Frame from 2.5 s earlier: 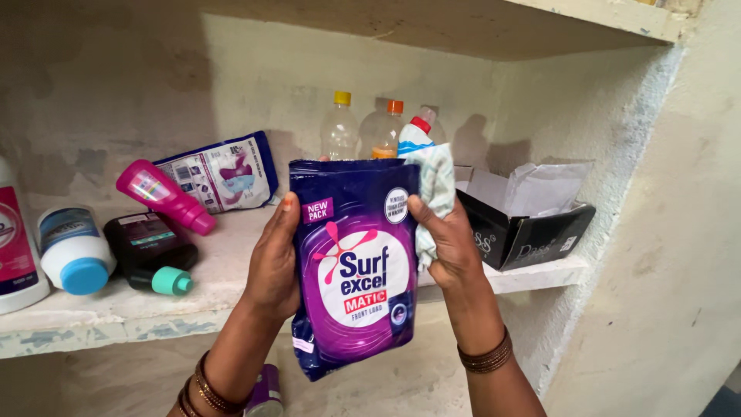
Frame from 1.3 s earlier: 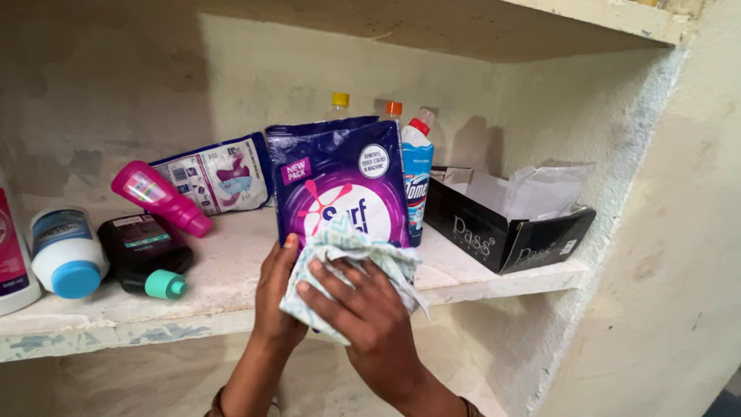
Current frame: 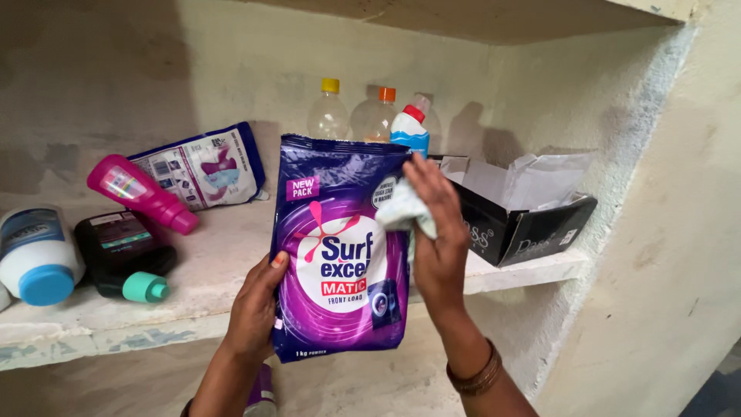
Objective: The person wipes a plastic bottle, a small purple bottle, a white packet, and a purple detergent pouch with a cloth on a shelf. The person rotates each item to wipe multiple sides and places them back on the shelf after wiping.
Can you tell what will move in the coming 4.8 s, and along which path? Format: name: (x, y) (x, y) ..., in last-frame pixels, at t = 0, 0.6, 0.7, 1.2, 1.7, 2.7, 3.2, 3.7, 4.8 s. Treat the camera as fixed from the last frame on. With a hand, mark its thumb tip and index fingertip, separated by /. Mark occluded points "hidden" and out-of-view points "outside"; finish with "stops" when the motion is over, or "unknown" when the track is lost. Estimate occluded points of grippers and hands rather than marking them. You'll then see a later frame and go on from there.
purple Surf Excel detergent pouch: (342, 247) (337, 252) (339, 250) (336, 275) (336, 286) (323, 281) (337, 302) (340, 304) (368, 206)
white patterned cloth: (404, 208) (420, 242) (436, 224) (407, 219) (365, 232) (378, 222) (366, 218) (379, 212) (414, 223)
left hand: (277, 256)/(303, 245) (276, 260)/(305, 251) (276, 261)/(304, 253) (309, 294)/(321, 257) (292, 252)/(320, 245) (275, 242)/(308, 235) (313, 264)/(329, 249) (318, 265)/(337, 252) (299, 270)/(309, 258)
right hand: (420, 211)/(408, 168) (431, 250)/(423, 223) (447, 226)/(445, 205) (386, 221)/(394, 198) (370, 247)/(363, 212) (387, 246)/(375, 200) (367, 235)/(354, 193) (380, 231)/(370, 192) (391, 231)/(403, 207)

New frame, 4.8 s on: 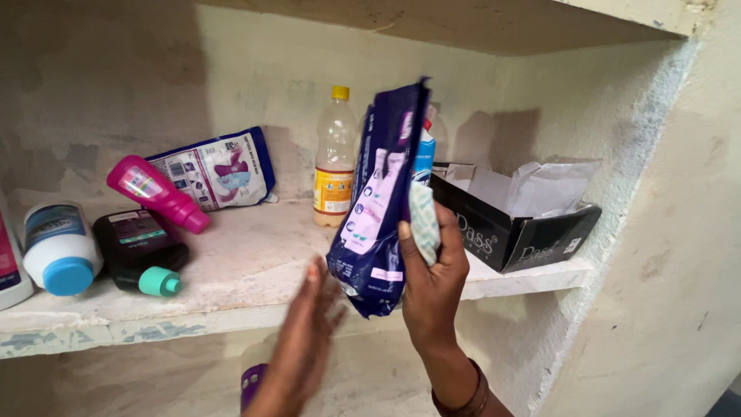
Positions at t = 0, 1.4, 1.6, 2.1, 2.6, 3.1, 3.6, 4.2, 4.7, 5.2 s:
purple Surf Excel detergent pouch: (380, 203) (336, 199) (330, 197) (314, 178) (334, 189) (307, 187) (305, 198) (312, 202) (321, 190) (342, 195)
white patterned cloth: (424, 220) (422, 234) (394, 265) (378, 276) (369, 256) (345, 270) (349, 259) (355, 265) (387, 253) (407, 243)
left hand: (310, 264)/(319, 255) (285, 246)/(277, 229) (283, 244)/(281, 226) (258, 240)/(266, 216) (331, 260)/(307, 229) (307, 256)/(301, 240) (286, 263)/(292, 230) (252, 272)/(304, 230) (249, 284)/(295, 231) (277, 275)/(307, 244)
right hand: (402, 228)/(413, 204) (410, 196)/(420, 190) (375, 238)/(385, 220) (365, 276)/(376, 255) (366, 272)/(364, 235) (356, 285)/(343, 266) (352, 273)/(343, 250) (356, 276)/(340, 259) (382, 264)/(370, 232) (393, 230)/(403, 211)

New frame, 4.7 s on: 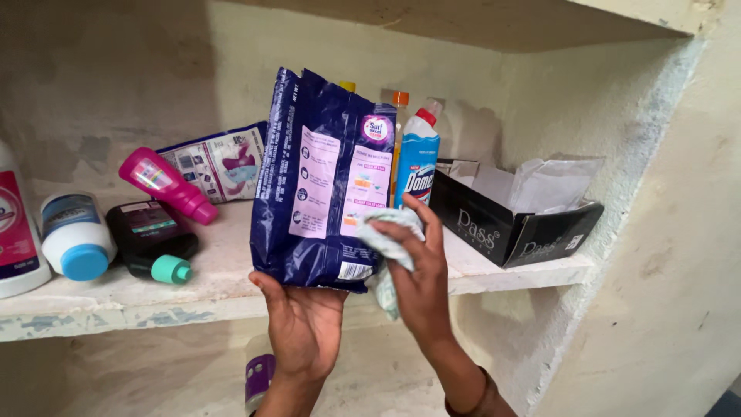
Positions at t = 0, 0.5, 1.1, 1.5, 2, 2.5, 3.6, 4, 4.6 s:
purple Surf Excel detergent pouch: (323, 183) (343, 188) (327, 213) (333, 202) (325, 204) (321, 202) (336, 243) (340, 218) (329, 232)
white patterned cloth: (388, 247) (408, 237) (414, 218) (330, 238) (339, 259) (392, 229) (347, 175) (339, 236) (380, 206)
left hand: (250, 276)/(297, 224) (278, 267)/(308, 237) (270, 234)/(301, 224) (279, 245)/(305, 224) (271, 237)/(301, 223) (277, 238)/(298, 217) (296, 208)/(333, 191) (266, 196)/(320, 197) (261, 193)/(311, 178)
right hand: (383, 257)/(371, 226) (394, 223)/(404, 205) (404, 212)/(413, 175) (320, 270)/(310, 219) (333, 284)/(310, 260) (387, 223)/(388, 209) (335, 194)/(325, 155) (320, 262)/(301, 234) (386, 220)/(366, 193)

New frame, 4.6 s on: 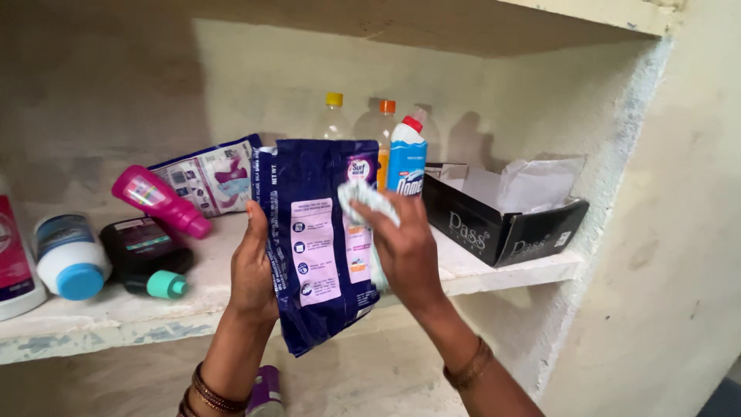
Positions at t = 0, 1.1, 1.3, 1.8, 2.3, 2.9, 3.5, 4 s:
purple Surf Excel detergent pouch: (320, 241) (322, 244) (325, 246) (319, 237) (332, 251) (330, 255) (351, 207) (365, 199)
white patterned cloth: (368, 214) (344, 218) (349, 218) (348, 310) (382, 185) (366, 195) (385, 149) (408, 142)
left hand: (252, 206)/(301, 189) (281, 216)/(320, 196) (286, 217)/(323, 194) (261, 209)/(301, 188) (270, 211)/(312, 196) (284, 211)/(320, 195) (297, 241)/(323, 231) (315, 248)/(346, 239)
right hand: (374, 227)/(353, 202) (337, 202)/(336, 169) (348, 199)/(348, 170) (340, 270)/(343, 256) (384, 156)/(377, 125) (351, 170)/(340, 131) (377, 109)/(379, 84) (410, 105)/(417, 85)

